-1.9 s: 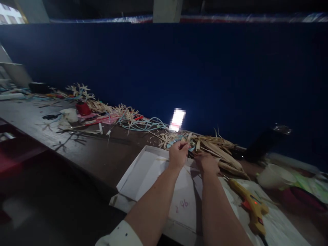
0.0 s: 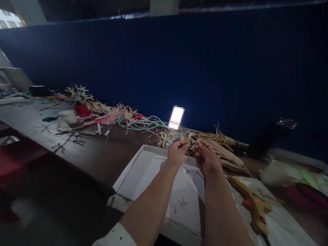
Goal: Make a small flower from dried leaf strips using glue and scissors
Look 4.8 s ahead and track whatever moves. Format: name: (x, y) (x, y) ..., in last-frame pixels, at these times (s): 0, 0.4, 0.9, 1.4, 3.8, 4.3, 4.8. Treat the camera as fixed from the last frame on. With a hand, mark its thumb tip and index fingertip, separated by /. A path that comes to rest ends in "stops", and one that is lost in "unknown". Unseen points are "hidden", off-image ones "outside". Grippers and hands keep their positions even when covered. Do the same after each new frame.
right hand: (198, 143)/(201, 141) (200, 142)/(201, 140) (200, 142)/(203, 141) (199, 142)/(202, 141) (196, 157)/(198, 159) (195, 160)/(194, 161) (199, 144)/(199, 145)

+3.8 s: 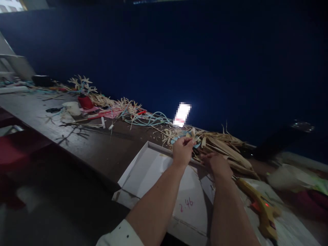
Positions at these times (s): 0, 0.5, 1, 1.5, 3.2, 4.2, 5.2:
small dried-leaf flower on a thin stem: (193, 135) (194, 135) (194, 135) (198, 134) (198, 133) (208, 137) (210, 140)
left hand: (194, 140)/(194, 140) (194, 140)/(195, 141) (194, 140)/(194, 140) (199, 138)/(197, 138) (195, 139)/(195, 137) (203, 141)/(205, 140) (205, 144)/(205, 141)
right hand: (202, 156)/(204, 159) (201, 159)/(200, 160) (208, 143)/(206, 144) (201, 143)/(200, 142) unknown

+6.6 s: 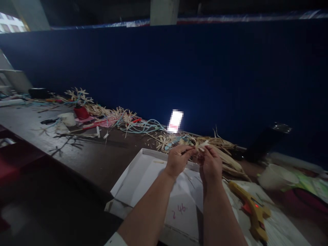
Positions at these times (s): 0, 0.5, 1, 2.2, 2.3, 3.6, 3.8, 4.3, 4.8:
right hand: (200, 146)/(203, 146) (200, 147)/(204, 146) (202, 147)/(205, 145) (201, 146)/(203, 145) (200, 146)/(202, 145) (197, 146)/(197, 146) (199, 147)/(196, 149) (199, 146)/(201, 148) (201, 146)/(202, 147)

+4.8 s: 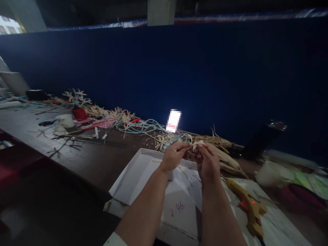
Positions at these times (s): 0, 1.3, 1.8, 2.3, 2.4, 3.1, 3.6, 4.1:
small dried-leaf flower on a thin stem: (194, 143) (194, 143) (194, 143) (194, 141) (195, 143) (197, 147) (200, 147) (203, 150)
curled dried leaf strip: hidden hidden hidden hidden (204, 147) (215, 164) (219, 199) (219, 203)
left hand: (191, 147)/(193, 145) (193, 147)/(192, 146) (193, 146)/(192, 145) (189, 144)/(189, 143) (190, 146)/(190, 144) (192, 152)/(192, 153) (194, 152)/(195, 151) (198, 155)/(198, 153)

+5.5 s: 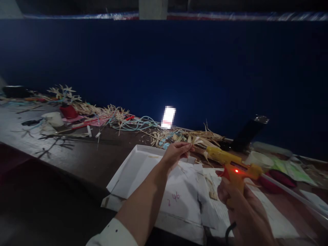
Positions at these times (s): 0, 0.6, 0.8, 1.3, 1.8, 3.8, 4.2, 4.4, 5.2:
yellow hot glue gun: (233, 166) (225, 163) (225, 163) (225, 163) (226, 163) (239, 193) stops
right hand: (222, 178)/(227, 190) (214, 171)/(214, 177) (213, 171)/(213, 173) (214, 174)/(214, 176) (213, 175)/(214, 181) (223, 169)/(224, 167) (196, 143)/(197, 146) (196, 145)/(198, 147) (195, 146)/(196, 150)

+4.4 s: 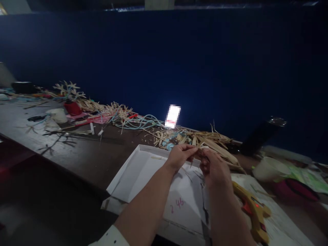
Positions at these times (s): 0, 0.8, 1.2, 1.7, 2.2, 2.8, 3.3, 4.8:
left hand: (199, 148)/(197, 149) (199, 149)/(198, 151) (200, 151)/(200, 152) (198, 152)/(202, 151) (197, 152)/(202, 151) (196, 151)/(202, 150) (197, 150)/(201, 148) (201, 154)/(205, 152)

